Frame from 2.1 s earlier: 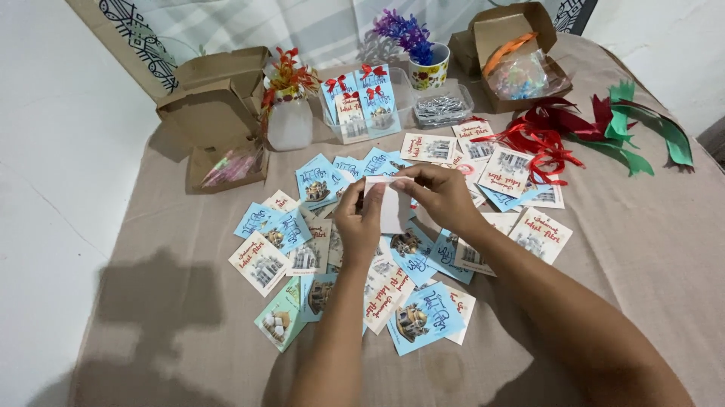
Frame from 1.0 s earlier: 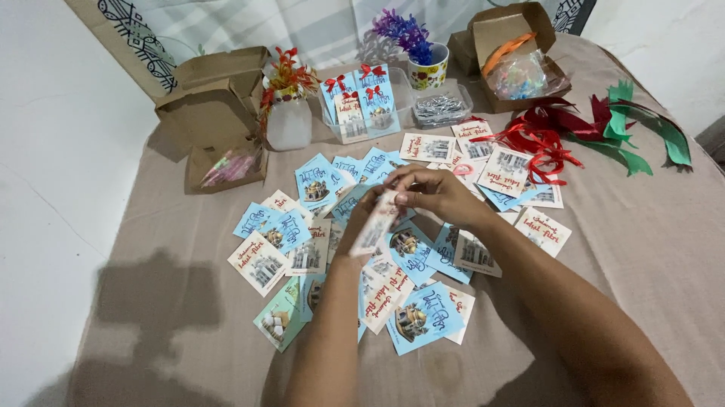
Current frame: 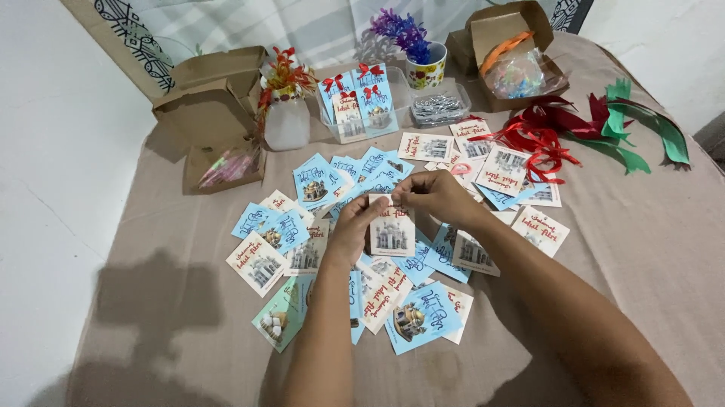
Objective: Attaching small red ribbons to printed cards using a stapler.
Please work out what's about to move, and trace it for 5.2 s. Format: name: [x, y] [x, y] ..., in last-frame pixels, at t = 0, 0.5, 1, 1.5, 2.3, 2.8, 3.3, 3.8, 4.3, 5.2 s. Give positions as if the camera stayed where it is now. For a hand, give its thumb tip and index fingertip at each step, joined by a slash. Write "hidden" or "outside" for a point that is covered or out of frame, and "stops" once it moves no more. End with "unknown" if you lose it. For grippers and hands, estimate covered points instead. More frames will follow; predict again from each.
cream greeting card with mosque print: [392, 226] [346, 200] [355, 203] [361, 205] [381, 212] [387, 212] stops
small red ribbon bow: [405, 202] [405, 202] [393, 203] [398, 184] [381, 202] [392, 198] [407, 193] [414, 190] stops
left hand: [388, 199]/[387, 203] [321, 185]/[330, 185] [335, 186]/[337, 183] [346, 182]/[345, 184] [373, 185]/[372, 185] [375, 183]/[379, 186] [371, 185]/[380, 190] [373, 187]/[379, 195] [379, 187]/[386, 191] [376, 188]/[385, 189]
right hand: [394, 199]/[391, 201] [406, 186]/[404, 179] [397, 208]/[391, 196] [402, 185]/[394, 180] [383, 205]/[378, 197] [387, 196]/[388, 182] [391, 193]/[389, 184] [394, 191]/[391, 190] [393, 194]/[392, 190] [390, 196]/[391, 194]

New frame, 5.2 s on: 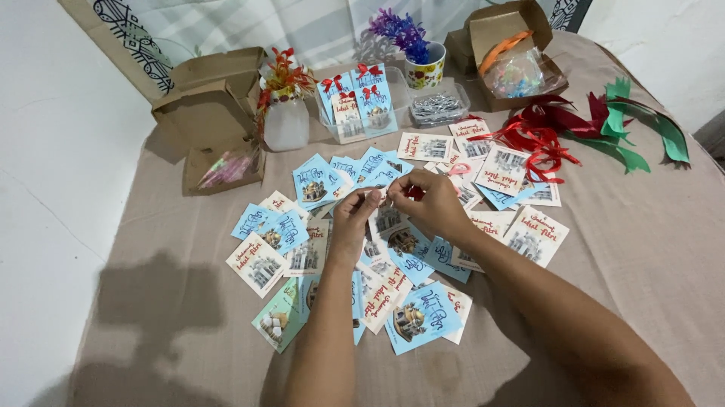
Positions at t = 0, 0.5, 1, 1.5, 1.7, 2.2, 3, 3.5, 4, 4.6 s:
right hand: [389, 196]/[391, 194] [392, 192]/[392, 188] [388, 194]/[384, 188] [385, 197]/[383, 191] [383, 198]/[383, 193] [390, 195]/[391, 190] [388, 197]/[391, 189] [389, 201]/[392, 192] [386, 203]/[391, 195] [404, 175]/[403, 172]

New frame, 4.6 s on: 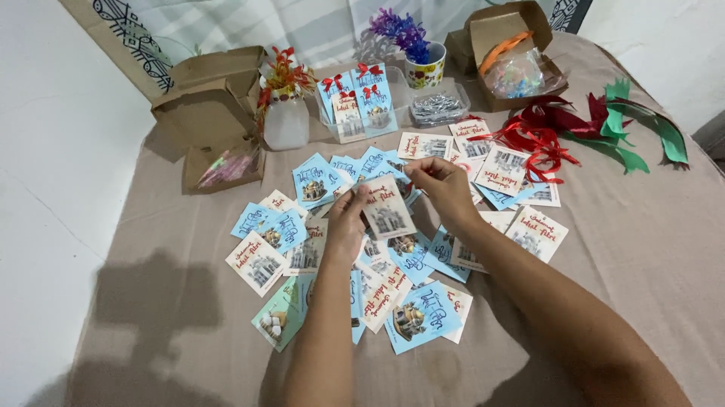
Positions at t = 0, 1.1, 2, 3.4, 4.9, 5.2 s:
cream greeting card with mosque print: [386, 207] [391, 214] [394, 218] [368, 205] [384, 211] [384, 211]
left hand: [368, 184]/[376, 194] [379, 195]/[386, 194] [381, 195]/[389, 197] [355, 186]/[355, 182] [375, 186]/[384, 190] [376, 190]/[382, 188]
right hand: [404, 175]/[403, 172] [389, 196]/[383, 191] [384, 201]/[388, 198] [397, 210]/[401, 205] [389, 192]/[390, 189] [390, 193]/[392, 190]

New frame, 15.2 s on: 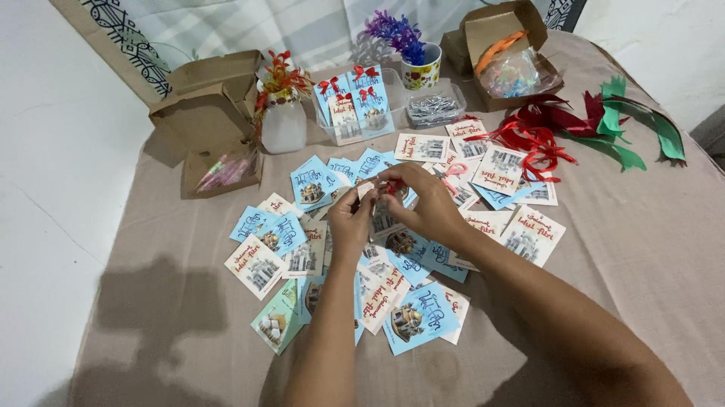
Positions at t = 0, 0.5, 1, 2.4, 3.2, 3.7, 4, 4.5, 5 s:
right hand: [383, 196]/[379, 175] [393, 180]/[382, 172] [391, 188]/[387, 183] [389, 190]/[388, 183] [390, 190]/[390, 176] [391, 186]/[391, 183] [389, 187]/[389, 184] [386, 194]/[387, 185] [392, 182]/[392, 175]

